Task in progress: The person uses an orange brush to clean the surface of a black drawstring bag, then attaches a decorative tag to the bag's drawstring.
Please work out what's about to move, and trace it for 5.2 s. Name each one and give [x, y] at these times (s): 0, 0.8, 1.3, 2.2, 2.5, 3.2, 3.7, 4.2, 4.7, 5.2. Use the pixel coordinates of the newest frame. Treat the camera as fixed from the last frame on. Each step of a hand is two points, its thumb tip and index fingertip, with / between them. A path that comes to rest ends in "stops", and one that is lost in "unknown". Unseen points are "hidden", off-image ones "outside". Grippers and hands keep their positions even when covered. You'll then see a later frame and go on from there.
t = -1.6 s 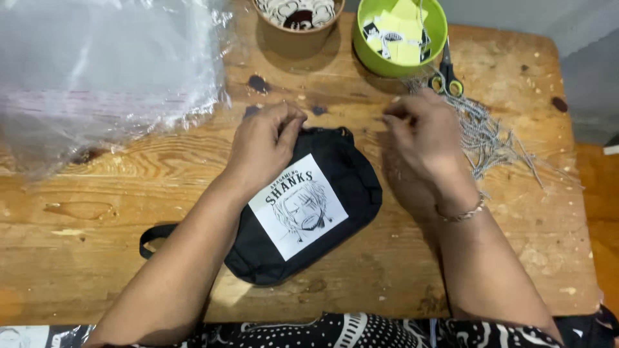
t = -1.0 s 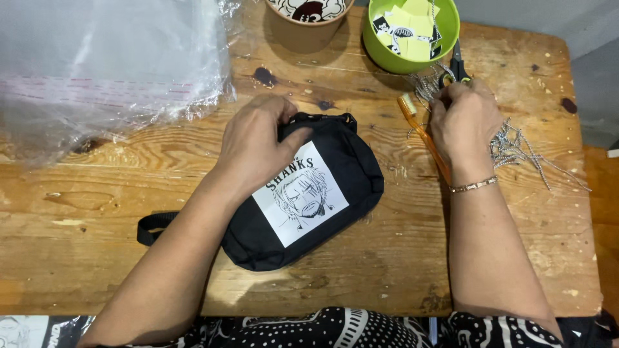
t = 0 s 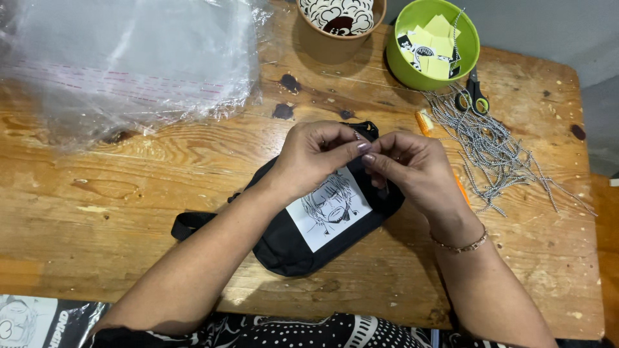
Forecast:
skull and crossbones tag: [339, 24] [339, 24] [339, 24] [339, 24] [342, 22] [344, 19] outside [377, 23] [337, 107] [363, 137]
short black-and-white string: [368, 152] [360, 144] [364, 124] hidden hidden hidden hidden hidden [369, 144] [380, 121]
left hand: [368, 142]/[365, 143] [356, 141]/[357, 144] [356, 191]/[355, 156] [340, 64]/[340, 63] [345, 70]/[343, 69] [345, 68]/[344, 66] [343, 66]/[342, 65] [376, 59]/[380, 54] [338, 99]/[344, 95] [373, 127]/[368, 119]
right hand: [364, 159]/[366, 156] [354, 166]/[357, 110] [371, 128]/[363, 126] [347, 25]/outside [354, 13]/[370, 3] [358, 4]/outside outside [410, 44]/[411, 52] [380, 140]/[366, 132] [389, 127]/[391, 117]

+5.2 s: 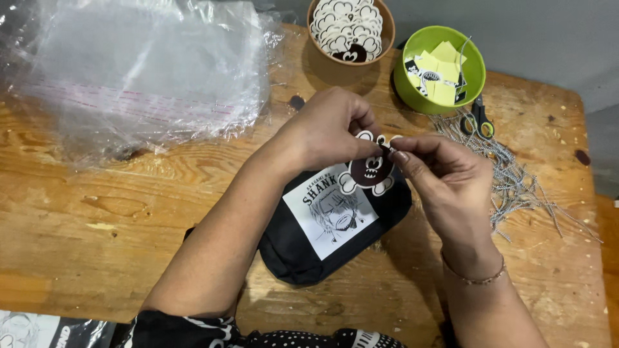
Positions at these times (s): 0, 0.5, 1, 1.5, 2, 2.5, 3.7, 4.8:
skull and crossbones tag: [370, 166] [381, 161] [387, 167] [391, 161] [395, 157] [410, 197] [415, 212] [405, 181]
short black-and-white string: [387, 148] [395, 148] [399, 153] [411, 158] [404, 154] [435, 187] [432, 193] [423, 158]
left hand: [381, 154]/[375, 146] [388, 152]/[381, 144] [387, 155]/[394, 143] [383, 156]/[388, 154] [391, 159]/[392, 159] [433, 174]/[432, 183] [426, 191]/[407, 191] [407, 129]/[396, 135]
right hand: [396, 154]/[398, 144] [403, 154]/[408, 157] [406, 156]/[410, 158] [410, 154]/[412, 158] [402, 156]/[422, 134] [430, 196]/[443, 186] [433, 209]/[447, 181] [441, 174]/[441, 163]

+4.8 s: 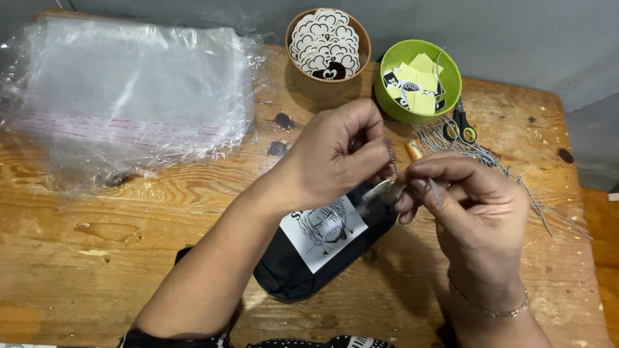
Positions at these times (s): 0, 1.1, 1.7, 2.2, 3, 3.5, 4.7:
skull and crossbones tag: [378, 196] [403, 227] [352, 253] [339, 244] [337, 244] [333, 242] [347, 196]
short black-and-white string: [399, 171] [412, 188] [337, 225] [318, 213] [320, 213] [321, 211] [351, 168]
left hand: [381, 145]/[371, 151] [408, 171]/[402, 181] [291, 198]/[274, 187] [309, 172]/[302, 161] [349, 150]/[343, 151] [346, 152]/[348, 149] [336, 152]/[334, 158]
right hand: [418, 185]/[417, 175] [406, 189]/[413, 191] [339, 227]/[344, 225] [324, 210]/[322, 210] [321, 213]/[321, 213] [323, 211]/[321, 214] [353, 170]/[352, 171]

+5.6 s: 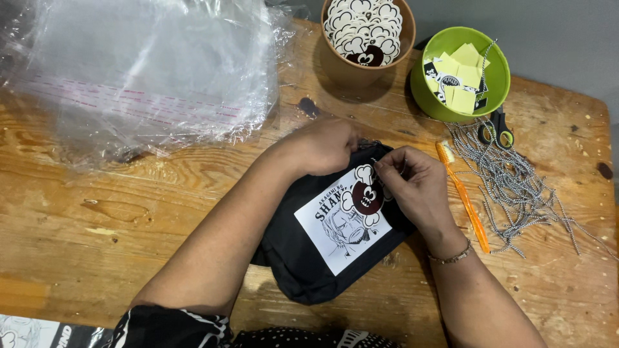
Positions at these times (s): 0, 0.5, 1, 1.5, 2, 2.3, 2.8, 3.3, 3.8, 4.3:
black pouch with Shanks print: [342, 221] [342, 221] [345, 221] [348, 228] [352, 227] stops
skull and crossbones tag: [368, 196] [367, 195] [370, 196] [378, 201] [383, 200] [385, 201] stops
left hand: [344, 151]/[348, 162] [344, 157]/[355, 160] [361, 145]/[358, 150] [365, 156]/[363, 160] [372, 146]/[372, 151] [371, 151]/[371, 154] [371, 154]/[375, 152] [371, 156]/[376, 154] [371, 153]/[372, 159] [370, 152]/[370, 161]
right hand: [375, 170]/[374, 172] [378, 168]/[377, 169] [375, 160]/[376, 161] [375, 164]/[373, 163] [380, 156]/[377, 158] [376, 159]/[377, 160] [384, 162]/[382, 164] [385, 163]/[384, 166] [377, 161]/[380, 162] [374, 159]/[377, 159]

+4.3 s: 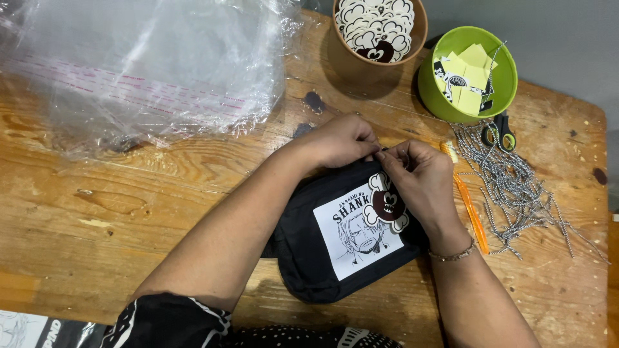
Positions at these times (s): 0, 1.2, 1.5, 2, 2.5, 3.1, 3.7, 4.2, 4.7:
skull and crossbones tag: [389, 203] [387, 203] [386, 200] [389, 201] [393, 204] [393, 206] [396, 205] stops
short black-and-white string: [379, 155] [377, 156] [381, 160] [390, 162] [394, 159] [393, 160] [396, 167] [395, 171] [392, 164]
left hand: [374, 149]/[373, 159] [375, 148]/[372, 158] [372, 142]/[371, 157] [379, 137]/[376, 148] [382, 138]/[380, 147] [392, 146]/[390, 151] [392, 163]/[386, 161] [393, 174]/[394, 157] [383, 157]/[394, 157]
right hand: [379, 156]/[382, 156] [380, 155]/[383, 158] [382, 164]/[388, 156] [396, 161]/[393, 154] [395, 160]/[407, 145] [390, 162]/[393, 157] [395, 160]/[394, 155] [392, 175]/[393, 160] [399, 162]/[395, 156]

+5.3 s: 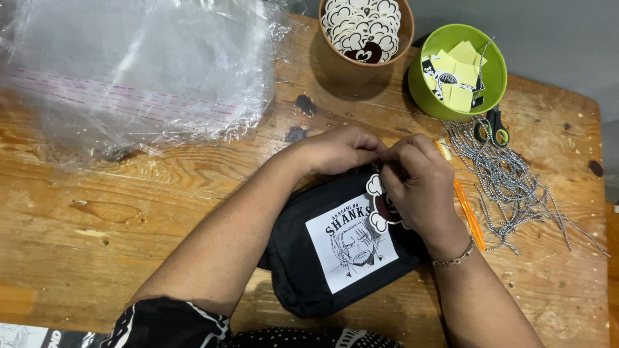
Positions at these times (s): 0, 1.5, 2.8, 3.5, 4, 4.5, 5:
skull and crossbones tag: [389, 205] [391, 211] [384, 206] [380, 208] [378, 208] [380, 215] [381, 214]
short black-and-white string: [381, 162] [382, 171] [376, 169] [382, 175] [379, 175] [382, 178] [386, 172]
left hand: [381, 158]/[390, 164] [378, 164]/[377, 163] [372, 166]/[377, 157] [378, 176]/[382, 169] stops
right hand: [386, 158]/[384, 160] [389, 186]/[387, 181] [375, 176]/[375, 169] [383, 168]/[386, 164] [383, 180]/[389, 169] [382, 188]/[391, 187] [390, 182]/[385, 168]

